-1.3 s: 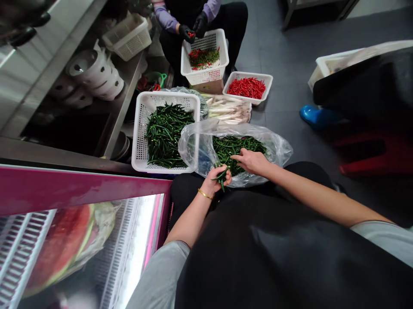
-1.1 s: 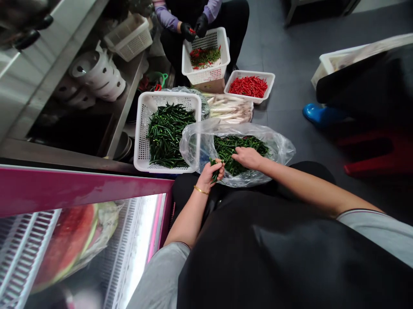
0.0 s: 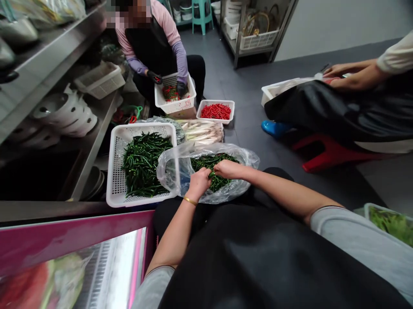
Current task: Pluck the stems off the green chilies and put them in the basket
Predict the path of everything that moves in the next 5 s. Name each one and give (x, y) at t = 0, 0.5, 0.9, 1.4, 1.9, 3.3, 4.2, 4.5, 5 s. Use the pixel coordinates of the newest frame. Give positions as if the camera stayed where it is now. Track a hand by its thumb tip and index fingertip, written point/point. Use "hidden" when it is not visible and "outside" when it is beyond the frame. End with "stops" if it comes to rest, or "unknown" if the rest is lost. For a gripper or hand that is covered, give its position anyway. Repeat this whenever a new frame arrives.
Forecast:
bunch of green chilies: (210, 178) (206, 178) (210, 177) (196, 198) (203, 184) (200, 175) (209, 191) (209, 190) (197, 193)
left hand: (210, 177)/(210, 179) (213, 177)/(213, 178) (218, 179)/(214, 181) (200, 190)/(202, 190) (213, 184)/(209, 181) (210, 177)/(207, 171) (215, 187)/(214, 180) (218, 194)/(214, 180) (199, 184)/(201, 180)
right hand: (215, 173)/(215, 176) (209, 172)/(213, 173) (217, 178)/(218, 180) (229, 166)/(229, 168) (227, 174)/(228, 175) (208, 169)/(210, 170) (218, 189)/(219, 193) (214, 188)/(219, 190) (223, 158)/(222, 158)

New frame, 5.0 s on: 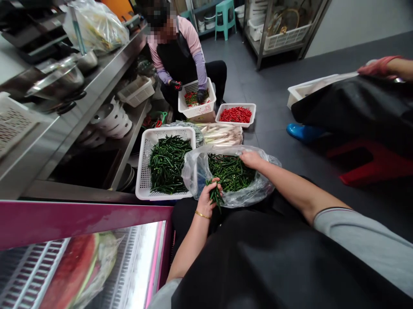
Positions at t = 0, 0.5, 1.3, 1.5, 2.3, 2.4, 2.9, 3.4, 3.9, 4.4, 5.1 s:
bunch of green chilies: (215, 192) (218, 184) (231, 197) (210, 195) (221, 184) (225, 191) hidden hidden hidden hidden hidden
bunch of green chilies: hidden hidden hidden hidden hidden hidden hidden hidden hidden (232, 181) (216, 187)
left hand: (218, 184)/(219, 180) (223, 176)/(220, 170) (231, 208)/(234, 199) (219, 193)/(217, 186) (232, 185)/(225, 179) (234, 191)/(226, 185) (163, 158)/(153, 155) (232, 170)/(230, 158) (250, 208)/(254, 204) (235, 181)/(235, 179) (220, 183)/(220, 182)

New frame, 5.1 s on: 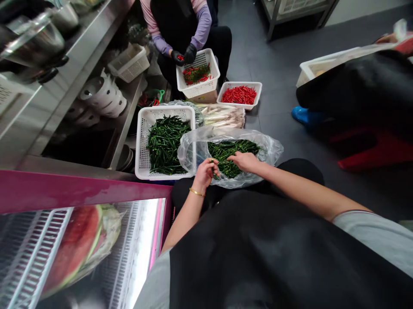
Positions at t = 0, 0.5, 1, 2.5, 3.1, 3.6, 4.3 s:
bunch of green chilies: (214, 168) (221, 162) (221, 167) (223, 162) (223, 164) (218, 172) (221, 170)
left hand: (217, 164)/(217, 164) (230, 159)/(227, 159) (228, 164)/(227, 164) (231, 156)/(231, 159) (235, 162)/(233, 162) (222, 165)/(222, 168) (225, 163)/(226, 164)
right hand: (234, 162)/(231, 160) (228, 163)/(229, 163) (230, 172)/(233, 177) (247, 169)/(247, 168) (236, 156)/(239, 160) (237, 154)/(238, 155) (235, 154)/(235, 158)

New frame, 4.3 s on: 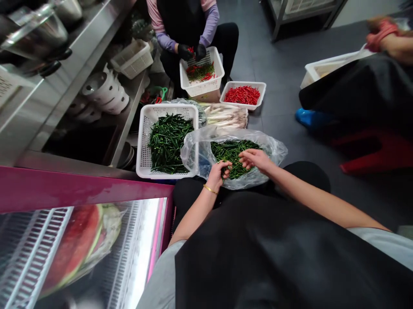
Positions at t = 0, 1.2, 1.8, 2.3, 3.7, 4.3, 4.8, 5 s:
bunch of green chilies: (224, 170) (229, 172) (226, 161) (225, 166) (236, 154) (234, 147) (212, 152) (214, 153)
left hand: (228, 163)/(229, 164) (234, 161)/(233, 168) (234, 155)/(230, 160) (229, 163)/(230, 161) (247, 155)/(244, 155) (245, 144)/(241, 144) (215, 143)/(213, 148) (217, 146)/(217, 146)
right hand: (239, 154)/(238, 157) (232, 181)/(237, 185) (233, 162)/(235, 162) (248, 152)/(249, 155) (245, 146)/(247, 150) (246, 149)/(248, 153) (232, 174)/(228, 166) (246, 152)/(246, 153)

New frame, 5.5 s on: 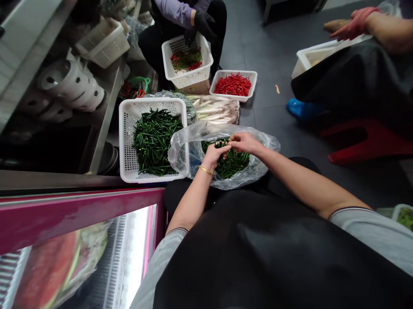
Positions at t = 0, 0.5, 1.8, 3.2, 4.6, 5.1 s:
bunch of green chilies: (220, 147) (218, 151) (210, 150) (213, 151) (215, 160) (210, 162)
left hand: (233, 146)/(229, 146) (226, 142)/(225, 143) (221, 148)/(218, 149) (224, 149)/(219, 149) (225, 162)/(223, 160) (222, 165)/(218, 162)
right hand: (228, 142)/(229, 144) (225, 154)/(230, 157) (231, 153)/(229, 146) (225, 154)/(228, 154) (226, 161)/(227, 160) (233, 162)/(233, 159)

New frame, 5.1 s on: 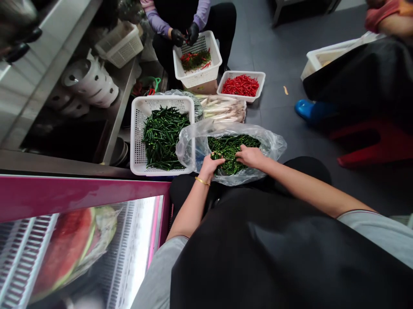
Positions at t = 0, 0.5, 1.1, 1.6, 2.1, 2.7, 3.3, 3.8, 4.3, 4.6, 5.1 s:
bunch of green chilies: (216, 157) (225, 155) (222, 149) (216, 152) (222, 155) (223, 167) (219, 150) (162, 133) hidden hidden hidden
left hand: (228, 161)/(224, 158) (232, 160)/(230, 156) (232, 152)/(227, 150) (227, 152)/(224, 151) (230, 158)/(226, 154) (232, 167)/(234, 163) (226, 150)/(226, 147) (174, 126)/(171, 127) unknown
right hand: (239, 158)/(238, 156) (238, 157)/(240, 160) (231, 145)/(230, 149) (232, 148)/(234, 146) (226, 145)/(230, 152) (229, 151)/(232, 149) (226, 143)/(227, 145) (235, 148)/(240, 151) (239, 143)/(239, 141) (248, 157)/(243, 152) (240, 146)/(242, 142)

